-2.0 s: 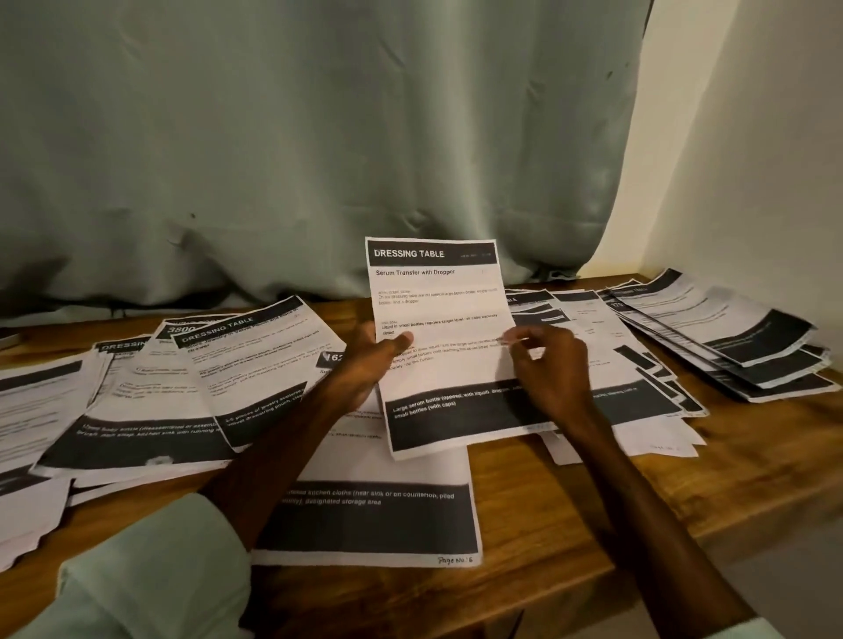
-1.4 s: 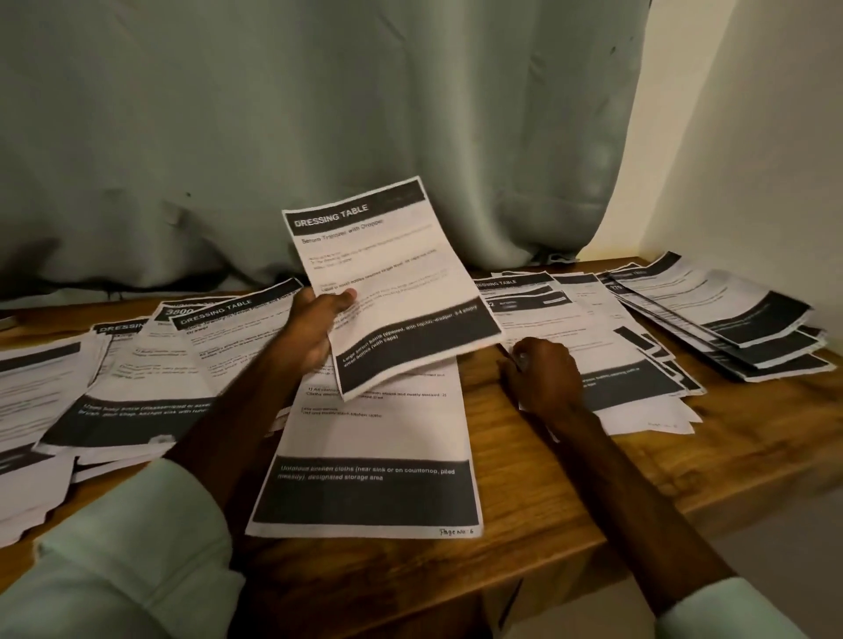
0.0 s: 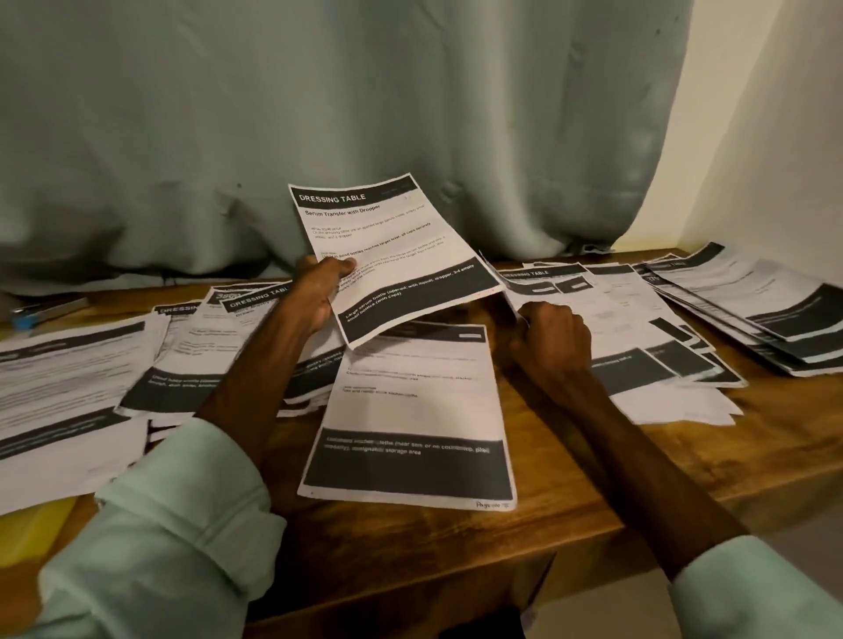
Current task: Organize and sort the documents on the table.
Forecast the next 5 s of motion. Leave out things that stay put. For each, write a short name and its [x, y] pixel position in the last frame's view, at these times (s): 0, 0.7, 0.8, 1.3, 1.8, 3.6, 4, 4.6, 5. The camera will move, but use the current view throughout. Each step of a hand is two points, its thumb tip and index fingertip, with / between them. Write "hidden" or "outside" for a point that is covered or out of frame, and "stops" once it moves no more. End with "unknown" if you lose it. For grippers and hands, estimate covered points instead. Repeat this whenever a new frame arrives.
Dressing Table serum transfer sheet: [389, 257] [267, 209] [266, 206] [273, 214] [309, 334] [281, 338] stops
Kitchen sheet 1623: [414, 408] [414, 408] [414, 408] [414, 408] [414, 408] [414, 408] [460, 449] [488, 457] [504, 427]
Kitchen sheet 2762: [580, 323] [506, 334] [505, 332] [503, 333] [517, 329] [388, 317] [386, 317] [422, 312] [389, 315]
left hand: [354, 268]/[352, 257] [238, 258]/[247, 236] [241, 251]/[249, 226] [248, 246]/[254, 239] [269, 319]/[253, 305] [339, 313]/[340, 303] [337, 314]/[338, 302] [368, 301]/[373, 286] [349, 321]/[355, 310]
right hand: [512, 327]/[524, 328] [431, 350]/[438, 335] [428, 344]/[437, 335] [431, 351]/[437, 333] [451, 339]/[453, 327] unknown

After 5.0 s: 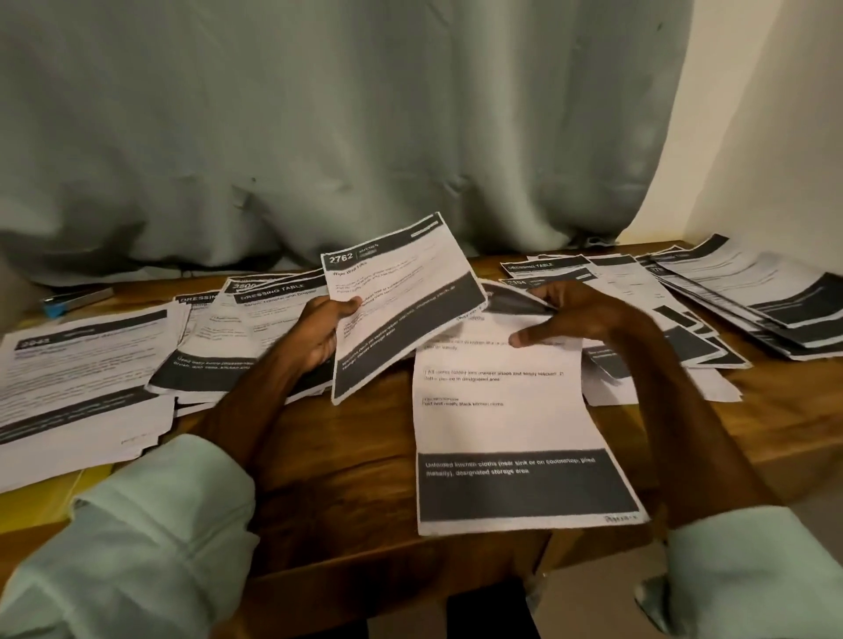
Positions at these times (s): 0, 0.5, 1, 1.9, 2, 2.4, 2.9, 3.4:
Kitchen sheet 1623: [507, 402] [516, 388] [459, 460] [456, 456] [455, 457] [441, 463] stops
Kitchen sheet 2762: [398, 300] [421, 327] [463, 342] [456, 345] [455, 349] [454, 348] [400, 376] [384, 402]
Kitchen sheet 2104: [639, 310] [639, 310] [639, 310] [631, 314] [636, 310] [594, 309] [505, 342] [476, 334]
left hand: [359, 307]/[365, 297] [391, 291]/[395, 294] [426, 301]/[425, 297] [425, 309]/[417, 299] [424, 311]/[413, 299] [415, 309]/[420, 291] [428, 305]/[420, 296] [419, 312]/[408, 287]
right hand: [512, 339]/[515, 320] [499, 318]/[506, 283] [523, 289]/[525, 299] [558, 330]/[577, 321] [562, 327]/[579, 317] [524, 294]/[528, 292] [421, 366]/[427, 337] [411, 348]/[413, 351]

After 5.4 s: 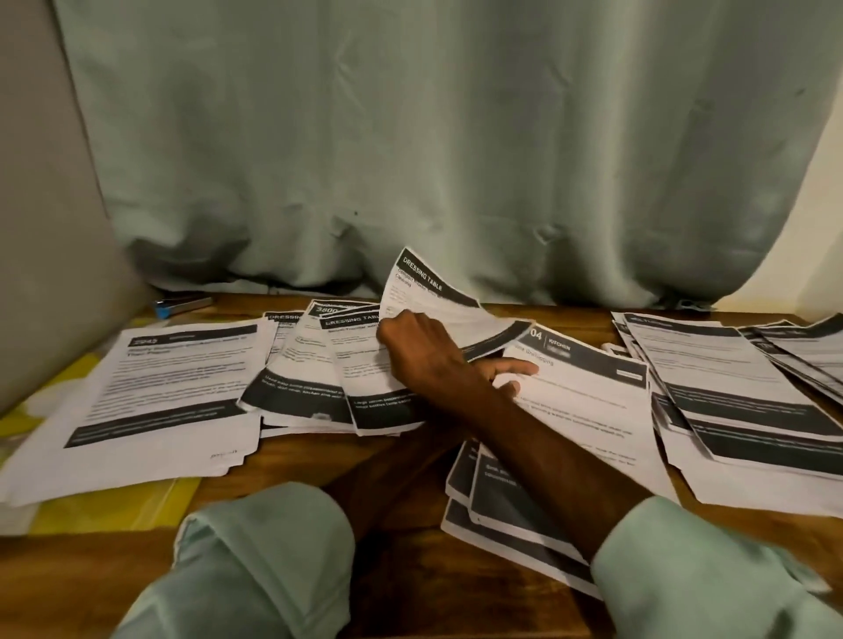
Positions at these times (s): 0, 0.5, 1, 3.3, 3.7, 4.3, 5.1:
Dressing Table printed sheet: [441, 316] [411, 349] [408, 353] hidden hidden hidden hidden
Multi-Room sheet: [718, 369] [718, 369] [718, 369] [421, 342] [407, 346] [404, 361] [404, 361]
right hand: [397, 342]/[386, 327] [347, 388]/[355, 366] [507, 300]/[505, 311] [357, 370]/[345, 347] [358, 388]/[351, 362] [478, 300]/[484, 320] [653, 390]/[674, 376]

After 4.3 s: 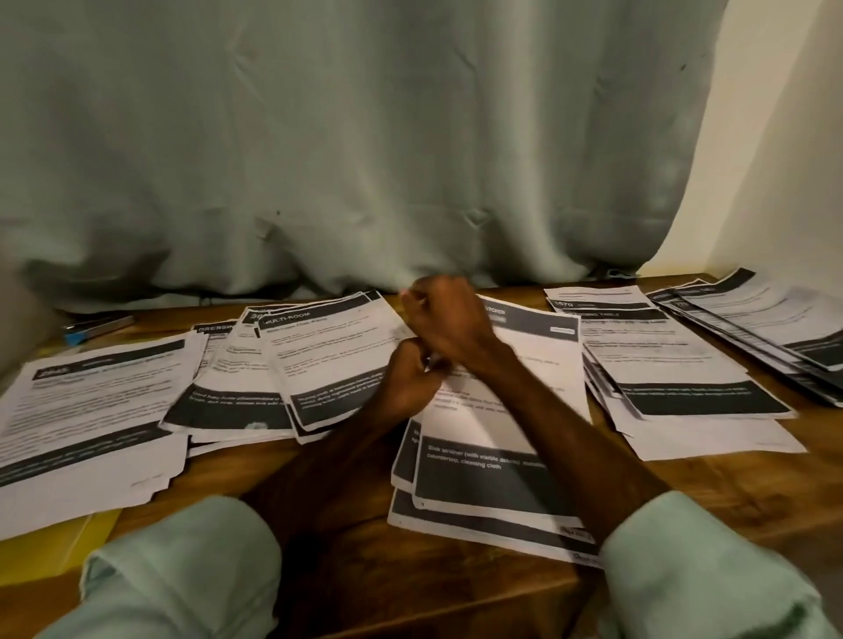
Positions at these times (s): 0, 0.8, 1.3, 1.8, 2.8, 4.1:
Dressing Table skincare lotion sheet: [665, 356] [676, 363] [689, 372] [675, 363] [500, 402] [466, 464]
Kitchen sheet 1670: hidden hidden hidden hidden [654, 344] [508, 354]
left hand: [452, 358]/[454, 352] [439, 353]/[449, 344] [441, 356]/[453, 347] [441, 355]/[454, 347] [434, 344]/[436, 335] [439, 338]/[427, 301]
right hand: [404, 290]/[413, 309] [582, 357]/[599, 342] [589, 354]/[612, 338] [584, 333]/[606, 315] [449, 371]/[450, 379] [446, 368]/[455, 360]

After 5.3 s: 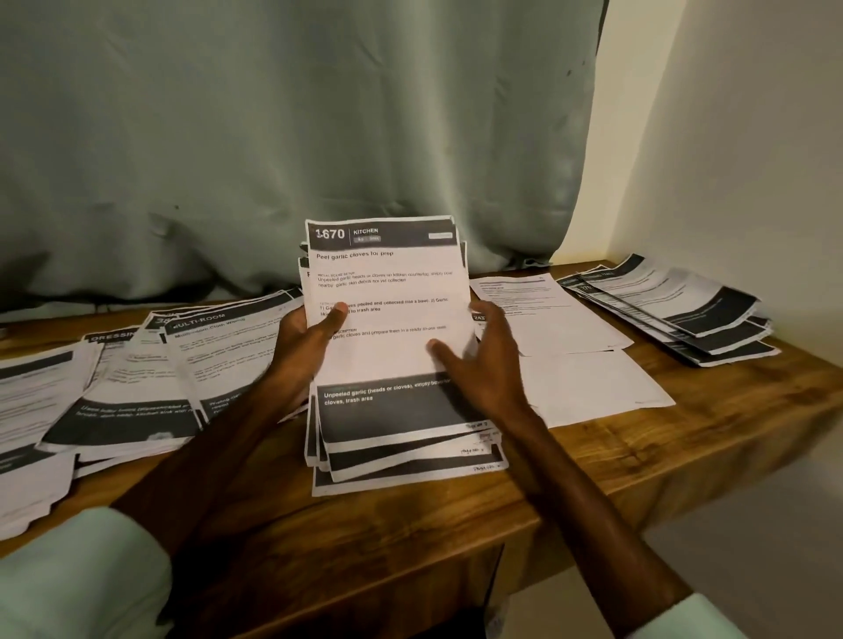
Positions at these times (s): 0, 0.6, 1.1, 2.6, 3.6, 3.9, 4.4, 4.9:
Kitchen sheet 1623: [408, 478] [411, 446] hidden hidden hidden hidden hidden hidden
Kitchen sheet 1670: [393, 329] [404, 277] [448, 292] [445, 397] [444, 402] [446, 401] [405, 397] [411, 401]
left hand: [343, 310]/[347, 301] [360, 280]/[357, 270] [388, 250]/[391, 245] [366, 396]/[358, 334] [366, 366]/[363, 325] [338, 364]/[338, 322] [334, 347]/[322, 306] [364, 314]/[330, 310]
right hand: [430, 345]/[465, 306] [458, 298]/[464, 280] [494, 268]/[501, 251] [476, 352]/[496, 328] [481, 367]/[501, 339] [480, 365]/[502, 339] [442, 360]/[464, 336] [445, 359]/[464, 338]

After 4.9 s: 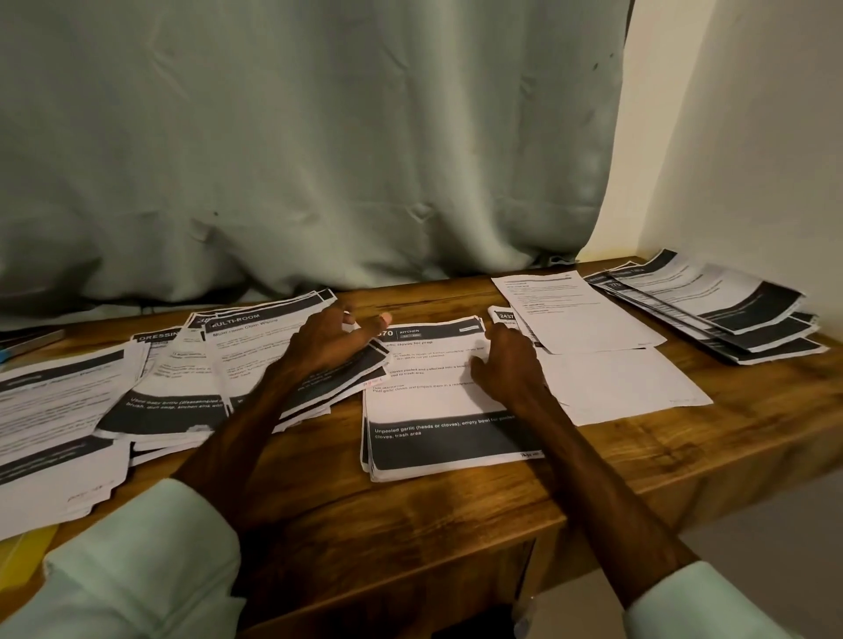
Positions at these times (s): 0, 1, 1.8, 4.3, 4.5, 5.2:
Kitchen sheet 1670: [441, 395] [486, 381] stops
white text sheet: [574, 311] [579, 309] [455, 327] [469, 351] [468, 347] [424, 355]
white sheets with thin black bands: [616, 382] [616, 382] [616, 382] [594, 324] [606, 291] [523, 265]
left hand: [391, 312]/[358, 309] [505, 363]/[500, 359] [423, 318]/[423, 300] [432, 329]/[430, 311] [427, 325]/[424, 308] [403, 283]/[412, 290]
right hand: [471, 357]/[489, 336] [541, 343]/[551, 335] [467, 338]/[463, 343] [610, 318]/[626, 313] [629, 300]/[642, 296] [548, 276]/[558, 268]

